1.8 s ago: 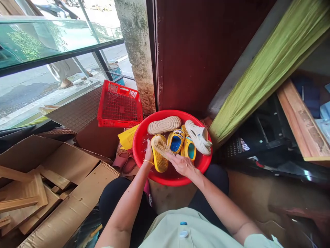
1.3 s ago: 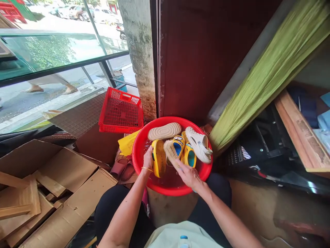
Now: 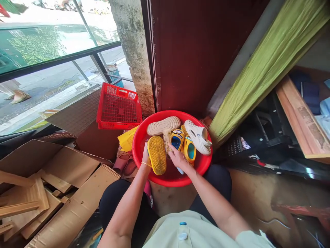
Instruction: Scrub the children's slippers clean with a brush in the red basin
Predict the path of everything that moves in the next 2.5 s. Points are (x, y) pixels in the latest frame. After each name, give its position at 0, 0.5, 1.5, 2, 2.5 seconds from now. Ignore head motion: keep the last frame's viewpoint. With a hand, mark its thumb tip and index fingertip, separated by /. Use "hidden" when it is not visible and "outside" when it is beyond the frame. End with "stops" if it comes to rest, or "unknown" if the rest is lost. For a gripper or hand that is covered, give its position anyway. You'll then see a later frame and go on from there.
wooden scrub brush with blue handle tip: (169, 145) (175, 143) (170, 139) (168, 153) (164, 144)
yellow child's clog: (157, 154) (159, 145) (162, 150) (148, 146) (152, 149)
left hand: (147, 140)/(155, 140) (148, 142)/(154, 145) (164, 150)/(160, 142) (141, 141)/(151, 139) (147, 143)/(151, 141)
right hand: (169, 153)/(169, 146) (167, 159)/(175, 145) (172, 149)/(170, 140) (171, 165)/(168, 156) (166, 156)/(163, 147)

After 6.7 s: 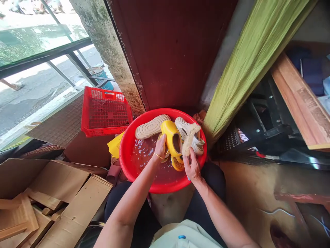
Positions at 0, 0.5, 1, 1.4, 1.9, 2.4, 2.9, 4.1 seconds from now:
wooden scrub brush with blue handle tip: (189, 141) (180, 143) (177, 144) (169, 150) (172, 150) (161, 143) (163, 150) (166, 142)
cream clog with ridged sole: (152, 127) (152, 127) (157, 125) (152, 129) (150, 133) (151, 143) (158, 144) (156, 141)
right hand: (185, 158)/(188, 147) (182, 157)/(181, 147) (179, 159)/(177, 149) (175, 163)/(171, 153) (175, 163)/(173, 154) (170, 157)/(163, 147) (172, 161)/(166, 152) (172, 154)/(167, 144)

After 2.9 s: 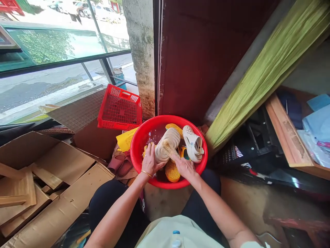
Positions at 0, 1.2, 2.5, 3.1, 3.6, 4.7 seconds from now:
wooden scrub brush with blue handle tip: (171, 150) (174, 143) (174, 145) (174, 155) (166, 155) (162, 146)
cream clog with ridged sole: (168, 144) (166, 141) (164, 144) (164, 141) (157, 142) (163, 150)
left hand: (164, 162)/(155, 145) (165, 156)/(160, 154) (169, 163)/(165, 158) (171, 162)/(166, 158) (156, 152)/(157, 152) (156, 163)/(156, 149)
right hand: (176, 161)/(173, 152) (178, 154)/(175, 146) (182, 157)/(175, 150) (184, 160)/(175, 155) (172, 169)/(168, 160) (170, 156)/(166, 148)

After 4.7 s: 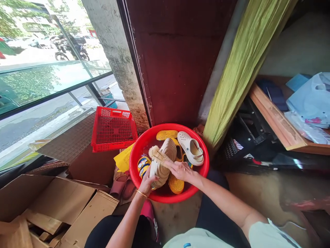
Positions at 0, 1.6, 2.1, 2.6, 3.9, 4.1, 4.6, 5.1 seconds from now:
wooden scrub brush with blue handle tip: (161, 158) (174, 151) (183, 157) hidden (192, 149) (192, 147) (190, 147) (171, 161)
cream clog with ridged sole: (163, 163) (164, 168) (164, 166) (160, 161) (159, 144) (160, 137) (155, 141) (155, 146)
yellow slipper with blue insole: (144, 166) (144, 166) (144, 166) (144, 166) (144, 166) (144, 166) (144, 166) (157, 164)
left hand: (159, 177)/(156, 162) (172, 188)/(166, 178) (168, 185)/(166, 180) (162, 168)/(162, 166) (155, 149)/(156, 151) (159, 141)/(158, 145) (157, 144)/(157, 144) (157, 169)/(152, 172)
right hand: (172, 167)/(166, 159) (181, 159)/(176, 156) (190, 167)/(184, 160) unknown

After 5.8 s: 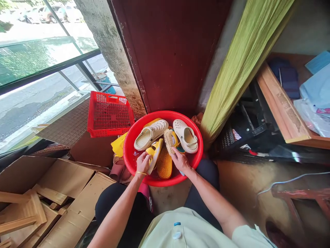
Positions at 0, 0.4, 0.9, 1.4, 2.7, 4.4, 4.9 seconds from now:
wooden scrub brush with blue handle tip: (170, 143) (162, 148) (167, 146) (164, 148) (170, 155) (165, 141) (162, 140)
left hand: (150, 156)/(150, 159) (158, 158)/(159, 157) (158, 162)/(160, 162) (162, 167)/(165, 165) (162, 167)/(163, 162) (150, 152)/(152, 153) (148, 149)/(152, 148)
right hand: (172, 155)/(170, 147) (170, 159)/(166, 153) (171, 155)/(167, 149) (170, 160)/(165, 154) (177, 163)/(174, 162) (168, 154)/(166, 145) (169, 154)/(165, 145)

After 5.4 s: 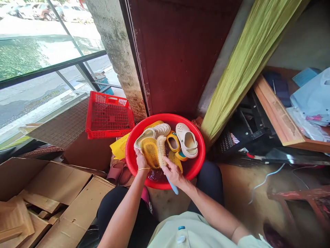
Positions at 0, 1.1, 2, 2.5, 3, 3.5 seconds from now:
wooden scrub brush with blue handle tip: (162, 153) (177, 151) (183, 143) (174, 151) (175, 151) (176, 145)
yellow slipper with blue insole: (151, 153) (144, 140) (153, 123) (152, 127) stops
yellow slipper with white-edged sole: (152, 157) (152, 157) (152, 157) (158, 158) (160, 158) (162, 157)
left hand: (139, 149)/(147, 149) (142, 134)/(139, 136) (159, 133)/(154, 124) (165, 165)/(155, 155) unknown
right hand: (164, 167)/(162, 157) (182, 165)/(179, 156) (183, 153)/(182, 146) (178, 163)/(175, 155) (178, 161)/(176, 153) (180, 158)/(176, 150)

